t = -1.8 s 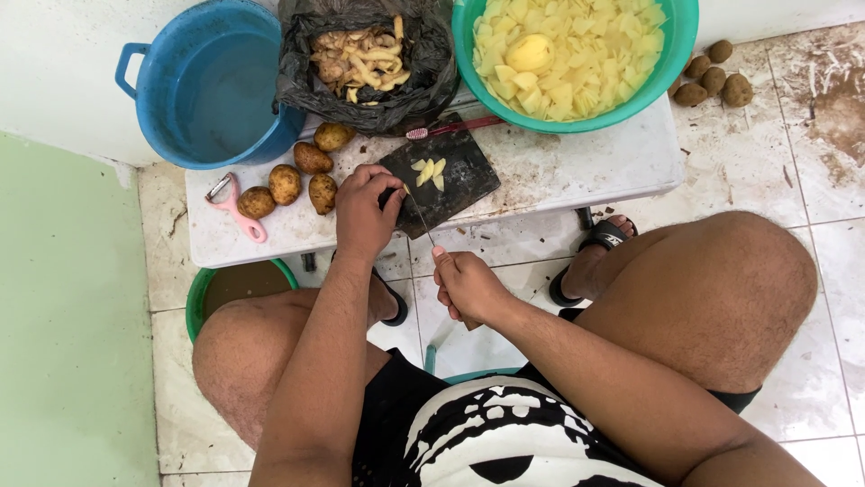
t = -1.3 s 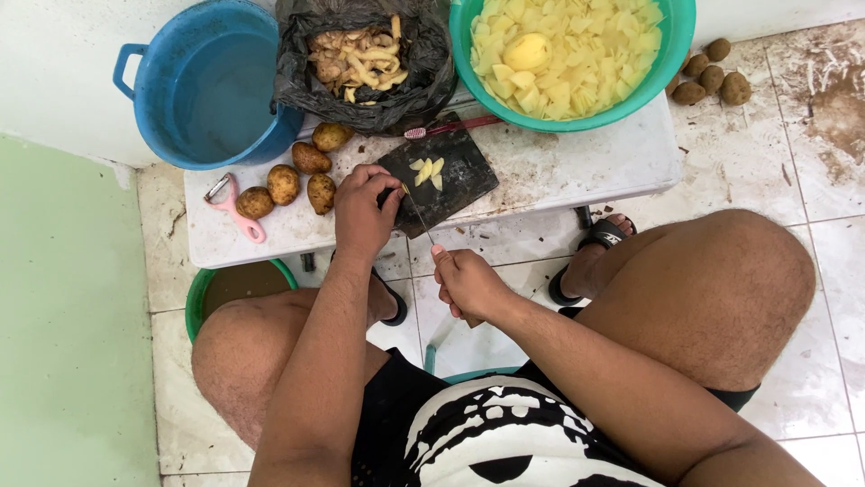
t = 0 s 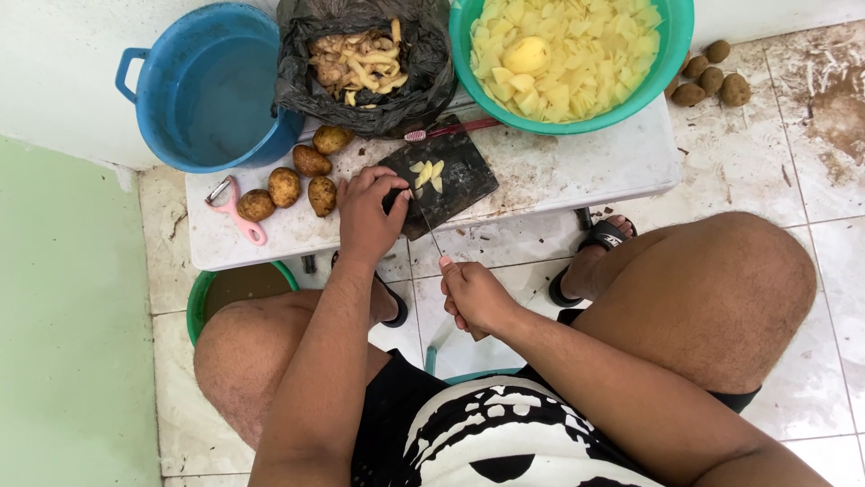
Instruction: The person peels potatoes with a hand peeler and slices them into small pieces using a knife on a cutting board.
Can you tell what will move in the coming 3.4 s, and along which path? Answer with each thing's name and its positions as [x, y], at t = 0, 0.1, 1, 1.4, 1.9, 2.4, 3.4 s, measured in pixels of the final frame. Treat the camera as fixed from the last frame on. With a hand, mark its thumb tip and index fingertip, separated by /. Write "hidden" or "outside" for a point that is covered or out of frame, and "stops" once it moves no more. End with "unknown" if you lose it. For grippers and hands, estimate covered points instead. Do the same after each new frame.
wooden-handled kitchen knife: [441, 256] [441, 256] [440, 252] [440, 251] [439, 251] [444, 255] [490, 200]
left hand: [407, 190]/[406, 190] [408, 191]/[407, 189] [405, 190]/[406, 192] [405, 190]/[406, 192] [405, 190]/[404, 192] [405, 188]/[405, 190] [419, 240]/[400, 173]
right hand: [450, 260]/[446, 298] [449, 260]/[445, 298] [449, 255]/[445, 294] [449, 254]/[446, 294] [448, 254]/[446, 293] [452, 252]/[447, 289] [489, 211]/[501, 242]

